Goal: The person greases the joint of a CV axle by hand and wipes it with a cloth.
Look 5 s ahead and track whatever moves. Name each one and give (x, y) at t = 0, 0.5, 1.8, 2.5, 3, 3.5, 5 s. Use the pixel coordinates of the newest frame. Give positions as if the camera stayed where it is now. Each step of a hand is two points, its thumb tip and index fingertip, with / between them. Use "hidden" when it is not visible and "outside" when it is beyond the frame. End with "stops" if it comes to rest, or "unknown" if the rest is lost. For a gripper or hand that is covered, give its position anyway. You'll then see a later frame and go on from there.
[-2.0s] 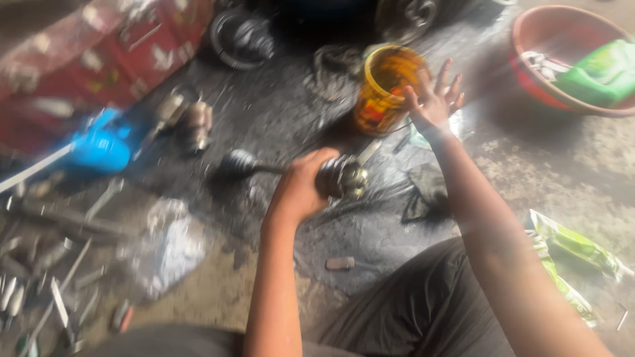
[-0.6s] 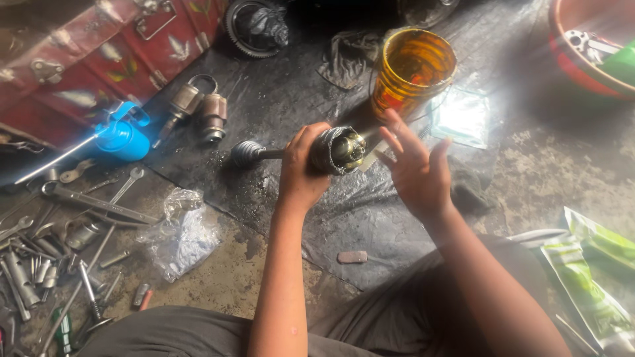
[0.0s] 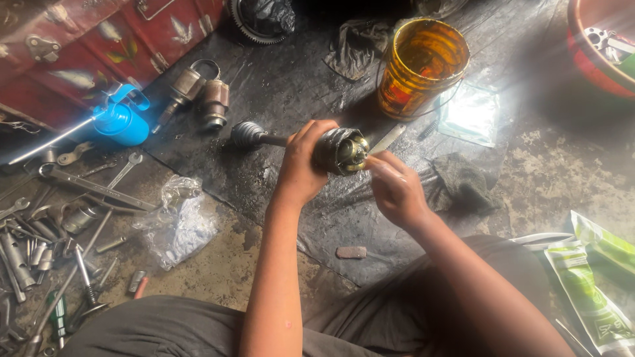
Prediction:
CV axle with black ribbed boots: (284, 142) (297, 148) (301, 162) (304, 175) (281, 190) (308, 181) (281, 168)
left hand: (335, 157)/(336, 125) (343, 157)/(353, 136) (358, 149)/(347, 131) (355, 156)/(346, 131) (357, 187)/(350, 151) (373, 182)/(360, 119) (337, 149)/(327, 124)
right hand: (376, 177)/(363, 165) (353, 194)/(352, 200) (377, 167)/(379, 171) (388, 169)/(375, 161) (390, 178)/(362, 166) (404, 165)/(389, 166) (375, 178)/(352, 148)

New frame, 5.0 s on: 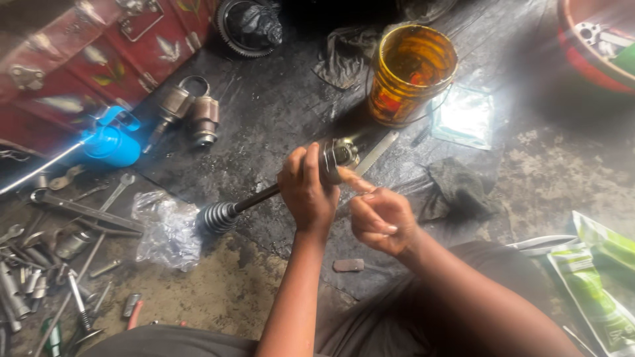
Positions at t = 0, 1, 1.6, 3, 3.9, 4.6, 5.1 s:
CV axle with black ribbed boots: (271, 191) (272, 192) (274, 194) (266, 194) (260, 196) (269, 190) (260, 198)
left hand: (327, 167)/(315, 145) (332, 169)/(316, 141) (335, 180)/(320, 147) (327, 177)/(310, 145) (325, 172)/(305, 143) (330, 170)/(316, 141) (327, 176)/(305, 145)
right hand: (367, 196)/(341, 167) (366, 189)/(344, 164) (399, 126)/(403, 79) (425, 70)/(422, 87) (403, 98)/(431, 65) (420, 83)/(419, 74) (413, 117)/(426, 78)

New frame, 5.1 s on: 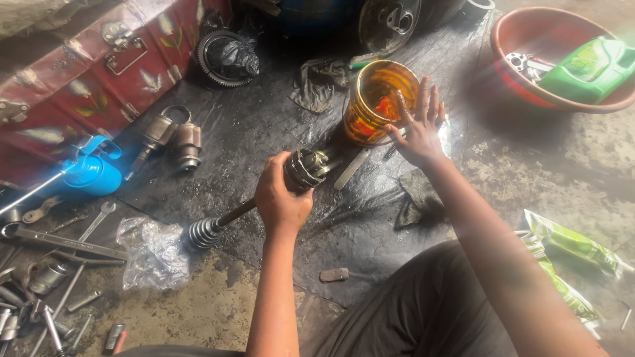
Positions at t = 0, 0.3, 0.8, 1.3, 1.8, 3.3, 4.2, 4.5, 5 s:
CV axle with black ribbed boots: (250, 204) (249, 205) (255, 205) (253, 199) (256, 197) (260, 201) (268, 201) stops
left hand: (312, 181)/(291, 153) (312, 180)/(289, 151) (317, 186)/(297, 154) (313, 181)/(296, 149) (321, 181)/(301, 149) (322, 191)/(307, 156) (332, 201)/(326, 165) (327, 217)/(329, 181) (331, 216)/(336, 180)
right hand: (386, 127)/(394, 93) (386, 146)/(397, 109) (459, 85)/(415, 76) (359, 154)/(345, 140) (349, 173)/(336, 164) (356, 179)/(328, 162) (339, 199)/(319, 156) (347, 204)/(321, 182) (357, 192)/(337, 187)

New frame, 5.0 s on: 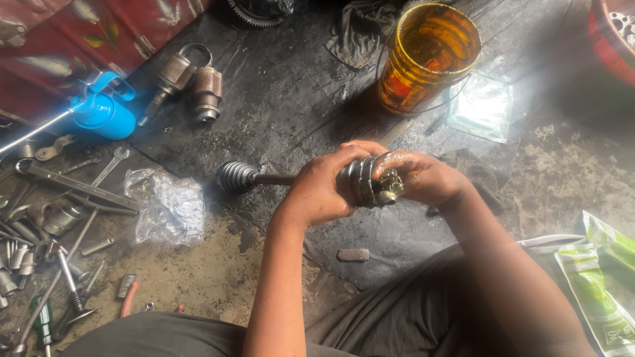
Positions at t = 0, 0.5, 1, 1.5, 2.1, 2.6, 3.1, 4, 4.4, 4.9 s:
left hand: (360, 204)/(371, 162) (356, 208)/(370, 166) (356, 209)/(371, 160) (349, 212)/(366, 164) (351, 210)/(366, 165) (354, 176)/(345, 134) (347, 193)/(354, 147) (350, 199)/(348, 145) (353, 203)/(357, 151) (353, 190)/(351, 139)
right hand: (398, 182)/(374, 173) (410, 195)/(375, 186) (413, 169)/(384, 151) (433, 111)/(466, 52) (455, 131)/(457, 123) (446, 122)/(370, 118) (405, 134)/(339, 127) (463, 99)/(434, 76) (434, 90)/(463, 51) (465, 100)/(458, 57)

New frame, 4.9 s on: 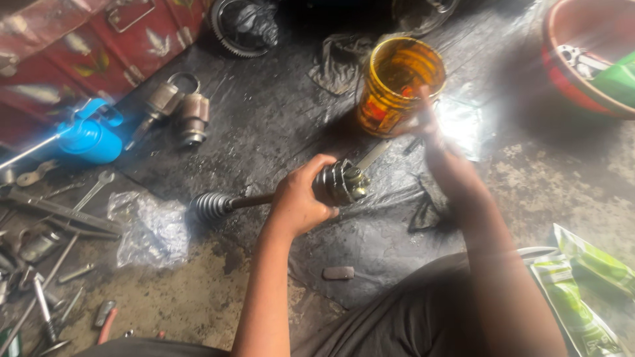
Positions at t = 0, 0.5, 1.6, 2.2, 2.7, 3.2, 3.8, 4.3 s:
CV axle with black ribbed boots: (270, 198) (266, 201) (268, 197) (267, 199) (266, 198) (267, 201) (280, 221) (268, 210)
left hand: (336, 210)/(333, 163) (339, 204)/(331, 161) (345, 197)/(331, 156) (337, 201)/(332, 161) (324, 179)/(319, 146) (323, 174)/(310, 150) (345, 228)/(350, 195) (336, 189)/(319, 148)
right hand: (434, 125)/(424, 88) (397, 151)/(349, 138) (456, 132)/(384, 160) (359, 216)/(358, 191) (328, 212)/(343, 186) (351, 183)/(339, 167) (385, 177)/(331, 176) (437, 127)/(392, 140)

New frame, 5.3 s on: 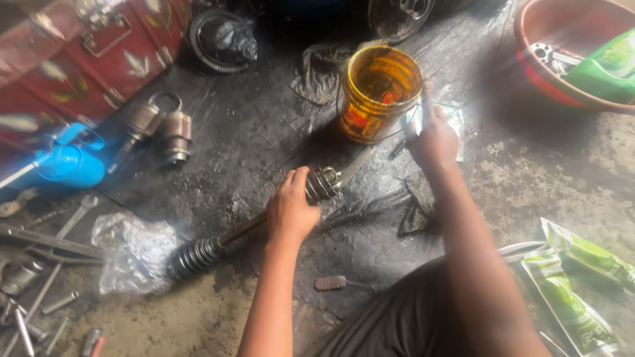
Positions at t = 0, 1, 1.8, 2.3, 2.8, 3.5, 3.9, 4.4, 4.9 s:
CV axle with black ribbed boots: (256, 220) (240, 229) stops
grey knitted wiping cloth: (421, 204) (379, 203) (336, 224) (333, 208) (320, 185) (348, 205) (286, 178) (342, 212) (289, 203)
left hand: (314, 200)/(306, 169) (374, 199)/(381, 191) (323, 176)/(332, 164) (353, 189)/(324, 165) (336, 185)/(339, 179) (332, 182)/(335, 171) (250, 160)/(259, 144) (396, 202)/(381, 174) (329, 170)/(326, 155)
right hand: (404, 118)/(431, 77) (393, 157)/(383, 148) (436, 158)/(373, 126) (332, 195)/(319, 161) (329, 213)/(333, 212) (333, 235)/(324, 221) (405, 163)/(341, 170) (376, 152)/(344, 150) (340, 199)/(314, 201)

